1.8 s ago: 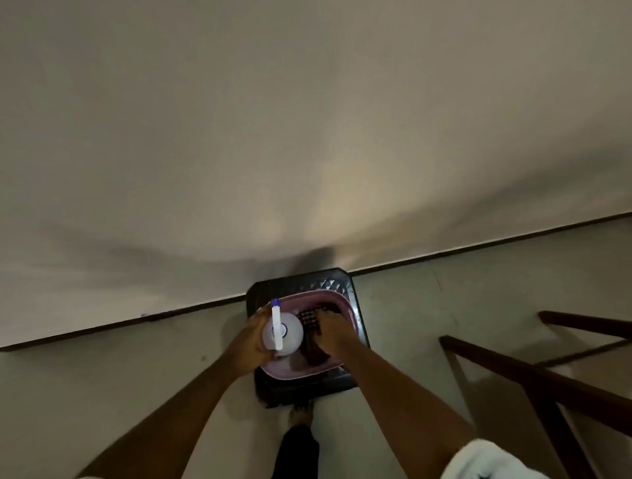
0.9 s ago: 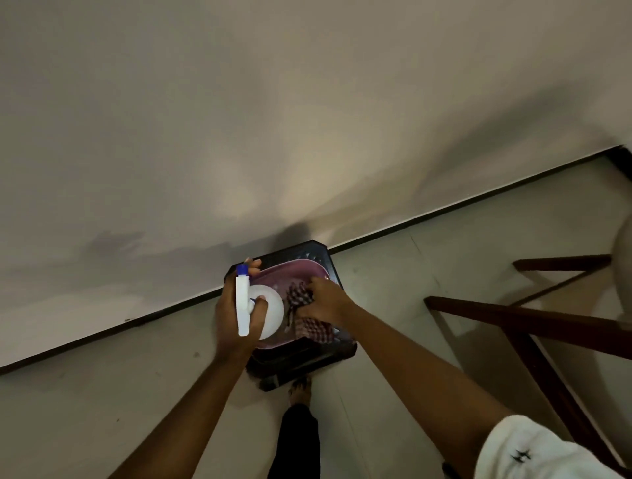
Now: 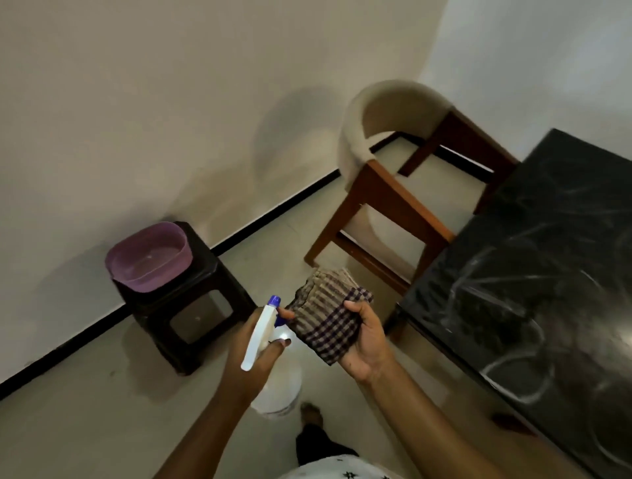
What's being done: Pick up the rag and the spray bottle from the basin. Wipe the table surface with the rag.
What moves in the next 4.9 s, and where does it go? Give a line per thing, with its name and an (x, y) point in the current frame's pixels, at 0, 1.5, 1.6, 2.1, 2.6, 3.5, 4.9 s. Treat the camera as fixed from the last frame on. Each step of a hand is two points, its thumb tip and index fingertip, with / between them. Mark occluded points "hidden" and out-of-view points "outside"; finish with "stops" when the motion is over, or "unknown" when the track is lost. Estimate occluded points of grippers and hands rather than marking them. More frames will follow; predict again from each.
white spray bottle with blue nozzle: (271, 363) (438, 387) (434, 379) (416, 360) (422, 345) (420, 342) (468, 384)
checkered rag: (327, 314) (452, 331) (447, 305) (424, 286) (454, 270) (454, 288) (504, 365)
left hand: (288, 336)/(275, 313) (437, 364)/(437, 339) (433, 356)/(433, 333) (421, 337)/(411, 317) (429, 325)/(421, 306) (431, 324)/(413, 305) (468, 362)/(454, 337)
right hand: (335, 304)/(317, 292) (449, 367)/(430, 322) (443, 330)/(429, 291) (416, 302)/(403, 281) (439, 285)/(438, 262) (448, 305)/(434, 279) (511, 402)/(481, 364)

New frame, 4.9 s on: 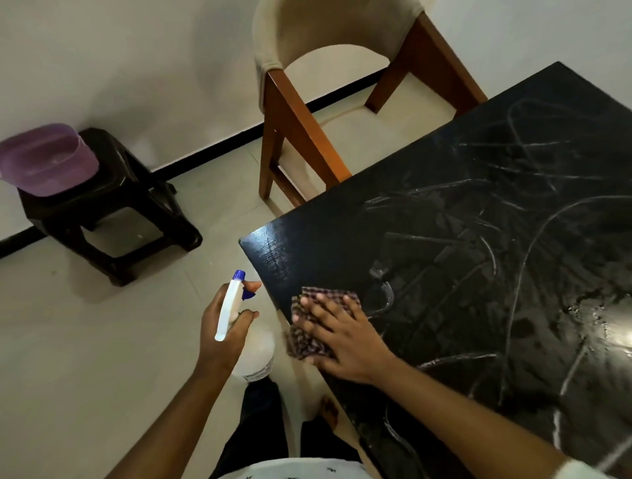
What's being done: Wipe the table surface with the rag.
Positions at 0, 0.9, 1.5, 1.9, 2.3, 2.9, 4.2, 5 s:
white spray bottle with blue nozzle: (244, 332) (270, 375) (274, 387) (285, 420) outside outside outside outside
checkered rag: (322, 321) (352, 369) (361, 353) (359, 364) outside outside outside outside
left hand: (255, 310)/(253, 282) (280, 354)/(279, 324) (285, 364)/(280, 332) (296, 400)/(288, 358) outside/(346, 467) outside outside outside
right hand: (307, 358)/(298, 317) (337, 410)/(325, 365) (346, 392)/(336, 344) (344, 395)/(336, 362) (523, 473)/(482, 422) outside outside outside/(403, 476)

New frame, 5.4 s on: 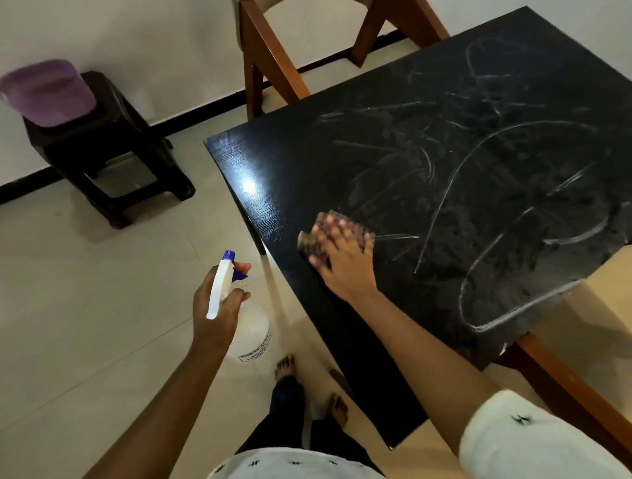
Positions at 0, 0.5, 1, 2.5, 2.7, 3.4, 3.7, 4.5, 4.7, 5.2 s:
white spray bottle with blue nozzle: (236, 312) (225, 298) (235, 288) (302, 358) (315, 377) (320, 410) (338, 424) (316, 214) (300, 185) (272, 114)
checkered rag: (336, 238) (304, 235) (345, 221) (415, 307) (426, 374) (430, 397) (484, 383) (469, 170) (427, 126) (334, 96)
left hand: (241, 290)/(244, 261) (228, 279)/(231, 256) (242, 265)/(242, 245) (304, 335)/(294, 307) (312, 349)/(304, 320) (311, 385)/(310, 353) (334, 393)/(336, 358) (338, 160)/(340, 153) (321, 131)/(316, 131) (272, 95)/(279, 77)
right hand: (313, 257)/(316, 230) (282, 253)/(287, 228) (328, 237)/(332, 210) (401, 333)/(394, 298) (422, 403)/(404, 366) (433, 424)/(412, 394) (489, 414)/(468, 380) (465, 161)/(463, 143) (425, 118)/(432, 99) (321, 106)/(324, 92)

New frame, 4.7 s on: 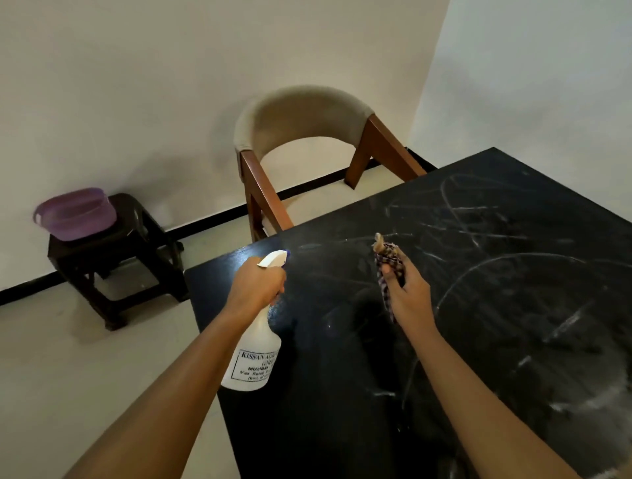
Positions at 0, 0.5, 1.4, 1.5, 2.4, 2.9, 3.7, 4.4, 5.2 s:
white spray bottle with blue nozzle: (255, 334) (235, 262) (235, 259) (235, 259) (235, 263) (236, 264) (262, 329) (272, 341) (275, 366)
checkered rag: (388, 274) (313, 228) (316, 258) (338, 230) (300, 272) (322, 316) (371, 277) (367, 332) (387, 457)
left hand: (280, 279)/(278, 277) (237, 245)/(245, 229) (243, 241)/(238, 224) (243, 243)/(239, 224) (241, 248)/(239, 233) (240, 243)/(234, 229) (266, 306)/(262, 283) (281, 319)/(271, 295) (278, 340)/(281, 312)
right hand: (384, 268)/(392, 248) (299, 238)/(304, 223) (311, 273)/(311, 255) (326, 239)/(334, 223) (294, 288)/(290, 265) (312, 337)/(307, 308) (356, 288)/(360, 267) (354, 355)/(352, 326) (376, 456)/(364, 444)

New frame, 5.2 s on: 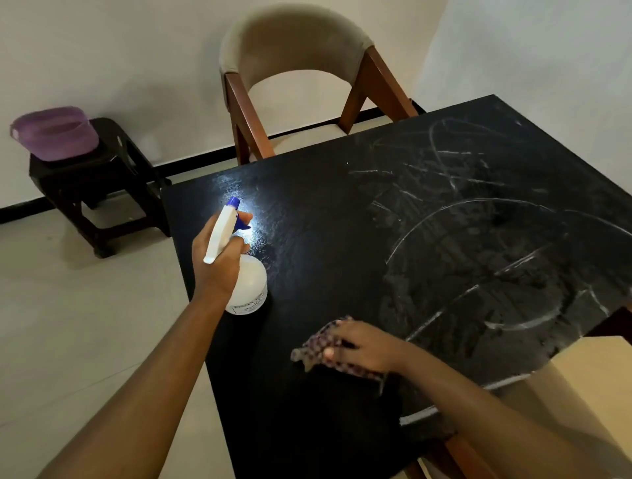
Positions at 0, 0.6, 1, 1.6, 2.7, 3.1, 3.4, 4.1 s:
white spray bottle with blue nozzle: (236, 264) (241, 319) (261, 374) outside (303, 463) (313, 431) (317, 422) (332, 423)
checkered rag: (334, 351) (338, 388) (397, 468) (526, 368) (395, 342) (383, 307) (381, 387) (441, 345)
left hand: (239, 240)/(244, 217) (243, 295)/(254, 264) (269, 336)/(291, 311) (345, 455)/(352, 440) (308, 402)/(325, 377) (315, 390)/(332, 361) (318, 387)/(333, 356) (341, 389)/(341, 355)
right hand: (323, 348)/(316, 341) (331, 396)/(322, 379) (385, 466)/(377, 461) (547, 344)/(509, 339) (388, 357)/(382, 322) (377, 327)/(371, 295) (383, 422)/(363, 381) (426, 362)/(429, 327)

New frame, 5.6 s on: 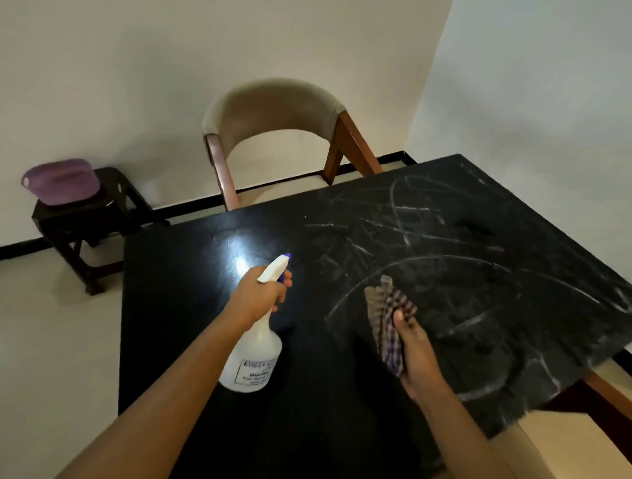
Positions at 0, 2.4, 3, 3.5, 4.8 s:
white spray bottle with blue nozzle: (257, 335) (245, 220) (250, 234) (264, 264) (281, 326)
checkered rag: (390, 323) (315, 238) (352, 238) (343, 272) (372, 325)
left hand: (277, 297)/(290, 282) (251, 208)/(249, 191) (255, 216)/(256, 201) (274, 247)/(272, 229) (296, 308)/(302, 284)
right hand: (389, 316)/(375, 302) (311, 247)/(306, 230) (339, 245)/(342, 230) (337, 283)/(339, 264) (361, 339)/(366, 309)

